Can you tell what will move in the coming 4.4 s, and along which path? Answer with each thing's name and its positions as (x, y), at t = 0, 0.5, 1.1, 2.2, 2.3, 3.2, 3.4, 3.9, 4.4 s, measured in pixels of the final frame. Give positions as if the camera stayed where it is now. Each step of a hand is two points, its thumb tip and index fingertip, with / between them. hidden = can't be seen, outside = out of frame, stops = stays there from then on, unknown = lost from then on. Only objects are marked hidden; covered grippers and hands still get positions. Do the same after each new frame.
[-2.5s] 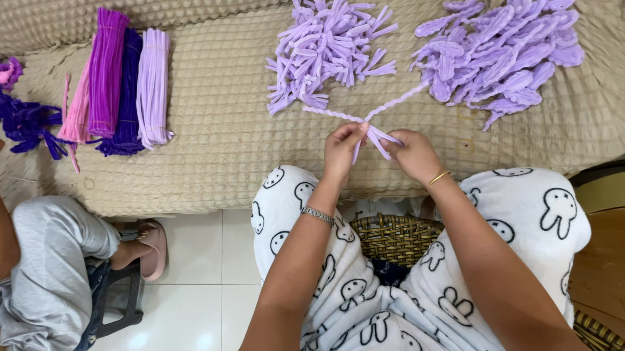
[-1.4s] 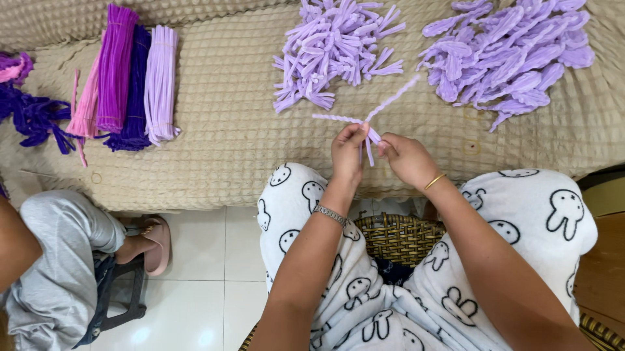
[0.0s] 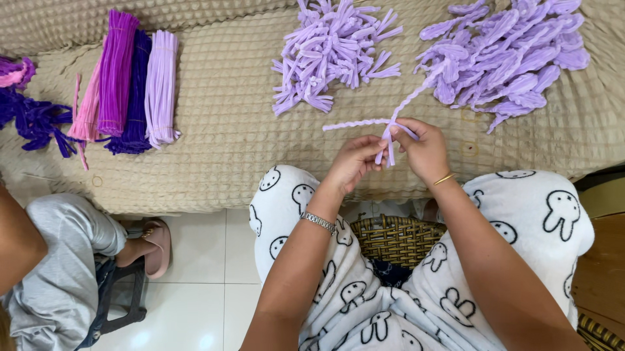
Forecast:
lavender pipe cleaner petal: (391, 128) (394, 129) (388, 127) (382, 136) (382, 137) (370, 128) (367, 125) (371, 129) (378, 134)
left hand: (387, 141)/(388, 144) (381, 148)/(380, 148) (376, 132)/(384, 147) (388, 145)/(387, 134) (390, 149)/(386, 137) (370, 123)/(371, 126) (364, 118)/(365, 121) (370, 121)/(365, 121) (378, 124)/(372, 125)
right hand: (395, 128)/(393, 121) (392, 132)/(394, 127) (393, 133)/(395, 116) (389, 138)/(388, 133) (384, 141)/(385, 137) (392, 129)/(392, 149) (390, 132)/(387, 153) (379, 142)/(378, 150) (374, 146)/(371, 158)

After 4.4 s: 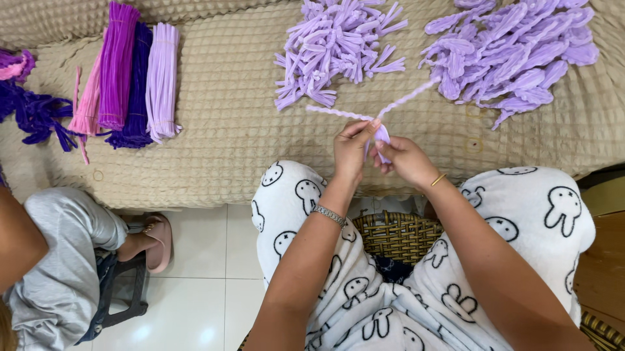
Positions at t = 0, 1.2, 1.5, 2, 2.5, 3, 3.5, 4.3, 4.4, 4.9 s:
lavender pipe cleaner petal: (380, 130) (379, 128) (378, 131) (385, 135) (379, 140) (386, 130) (385, 141) (388, 153) (385, 146) (377, 140)
left hand: (381, 119)/(375, 120) (376, 120)/(371, 120) (377, 123)/(381, 125) (385, 128)/(381, 132) (381, 125)/(377, 125) (378, 126)/(377, 120) (379, 133)/(380, 126) (402, 136)/(396, 157) (392, 130)/(382, 150) (390, 130)/(383, 149)
right hand: (376, 142)/(373, 154) (381, 140)/(380, 154) (377, 143)/(370, 155) (397, 124)/(399, 104) (376, 139)/(369, 138) (391, 137)/(386, 137) (383, 138)/(379, 148) (383, 155)/(376, 157) (381, 151)/(383, 165) (384, 151)/(390, 171)

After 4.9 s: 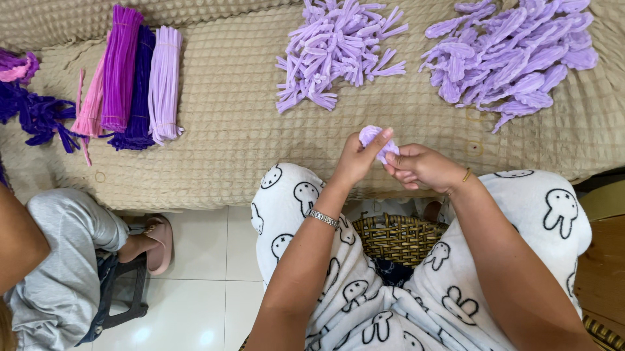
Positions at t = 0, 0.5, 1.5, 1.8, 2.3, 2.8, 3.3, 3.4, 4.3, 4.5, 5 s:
lavender pipe cleaner petal: (379, 143) (386, 146) (372, 139) (370, 140) (371, 132) (364, 134) (370, 136) (371, 137) (362, 139) (362, 136) (381, 149)
left hand: (391, 133)/(385, 152) (385, 128)/(372, 147) (393, 135)/(387, 155) (386, 131)/(384, 150) (392, 129)/(387, 146) (385, 128)/(380, 150) (387, 133)/(377, 152) (391, 130)/(377, 155) (378, 126)/(370, 150) (379, 125)/(372, 148) (394, 140)/(390, 154)
right hand: (385, 154)/(392, 174) (390, 154)/(398, 172) (391, 149)/(393, 163) (394, 140)/(390, 153) (387, 147)/(398, 148) (384, 149)/(390, 152) (390, 140)/(399, 138) (393, 137)/(400, 136) (385, 147)/(382, 141) (384, 145)/(386, 141) (395, 148)/(395, 157)

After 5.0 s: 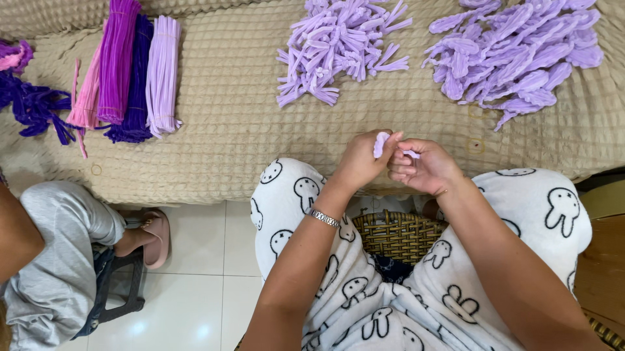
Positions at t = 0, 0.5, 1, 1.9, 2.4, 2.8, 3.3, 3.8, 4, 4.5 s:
lavender pipe cleaner petal: (383, 145) (368, 132) (364, 129) (363, 128) (360, 127) (365, 128) (364, 126) (363, 128) (369, 130) (369, 123)
left hand: (397, 137)/(393, 150) (385, 134)/(382, 150) (382, 124)/(375, 145) (379, 118)/(374, 142) (376, 116)/(371, 141) (388, 119)/(373, 143) (382, 121)/(372, 144) (382, 121)/(377, 144) (386, 127)/(378, 148) (393, 125)/(382, 142)
right hand: (397, 144)/(398, 154) (384, 143)/(383, 143) (381, 150)/(385, 149) (385, 139)/(385, 137) (382, 152)/(381, 141) (391, 139)/(387, 153) (386, 142)/(384, 141) (382, 144)/(386, 143) (388, 142)/(388, 148) (387, 141)/(382, 149)

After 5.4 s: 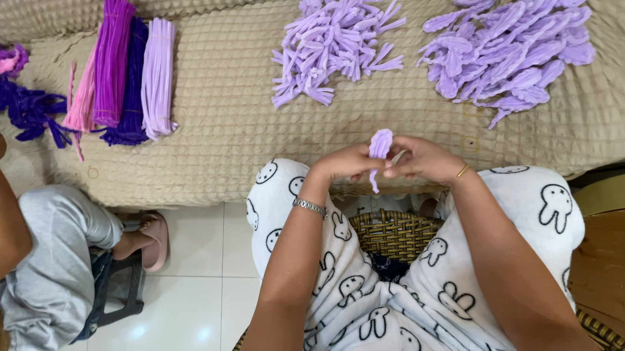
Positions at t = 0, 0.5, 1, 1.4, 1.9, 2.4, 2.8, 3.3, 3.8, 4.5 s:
lavender pipe cleaner petal: (380, 149) (487, 33) hidden hidden hidden hidden hidden hidden hidden hidden
lavender pipe cleaner piece with twisted arms: (382, 60) (382, 60) (382, 60) (382, 60) (406, 71) (363, 79) (372, 95) (369, 112) (365, 88) (347, 78)
left hand: (394, 163)/(377, 170) (377, 122)/(351, 135) (388, 189)/(376, 186) (391, 186)/(381, 175) (364, 121)/(354, 119) (364, 94)/(366, 92) (375, 106)/(375, 106) (374, 122)/(377, 126) (380, 91)/(379, 91) (356, 79)/(355, 84)
right hand: (382, 175)/(382, 156) (483, 82)/(476, 90) (378, 153)/(378, 141) (400, 95)/(397, 75) (424, 92)/(419, 88) (387, 135)/(381, 126) (390, 104)/(391, 99) (430, 83)/(430, 79) (376, 116)/(381, 109) (363, 157)/(357, 159)

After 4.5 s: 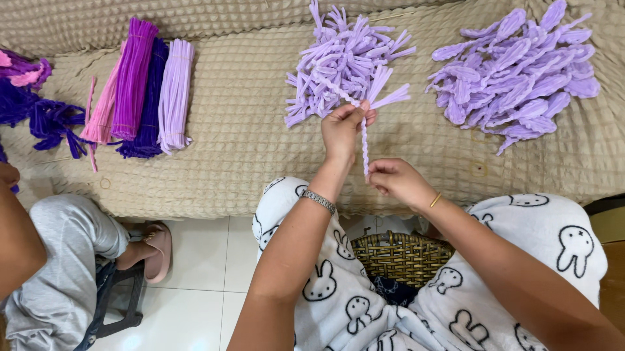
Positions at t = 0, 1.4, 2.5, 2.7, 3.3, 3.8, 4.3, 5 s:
lavender pipe cleaner piece with twisted arms: (366, 110) (404, 136) (407, 138) (408, 147) (414, 143) (407, 136) (408, 137) (418, 136)
left hand: (367, 104)/(366, 108) (405, 139)/(404, 132) (401, 158)/(401, 148) (396, 156)/(396, 147) (395, 146)/(395, 138) (400, 148)/(402, 145) (393, 159)/(392, 148) (393, 162)/(392, 169)
right hand: (372, 179)/(366, 180) (404, 132)/(407, 125) (403, 141)/(404, 129) (409, 158)/(404, 140) (409, 156)/(409, 139) (407, 135)/(410, 130) (405, 139)/(407, 130) (419, 139)/(419, 118)

